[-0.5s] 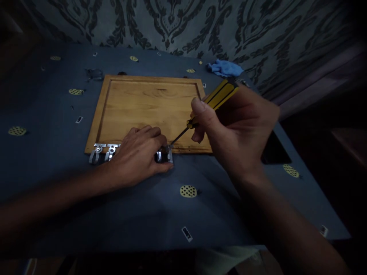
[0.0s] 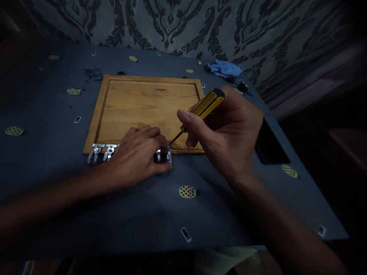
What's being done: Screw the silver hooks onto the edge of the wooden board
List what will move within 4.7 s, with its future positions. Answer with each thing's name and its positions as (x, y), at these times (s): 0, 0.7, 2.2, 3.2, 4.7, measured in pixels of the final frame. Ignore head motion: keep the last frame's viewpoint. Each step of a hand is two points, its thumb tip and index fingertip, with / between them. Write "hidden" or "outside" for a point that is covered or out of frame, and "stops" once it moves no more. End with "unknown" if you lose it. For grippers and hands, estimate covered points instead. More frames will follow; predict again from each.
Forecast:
yellow and black screwdriver: (197, 114) (190, 113) (191, 114) (193, 115) (182, 109)
right hand: (171, 109)/(198, 122) (172, 115)/(179, 112) (172, 122)/(177, 103) (171, 114)/(193, 120) (171, 117)/(169, 112)

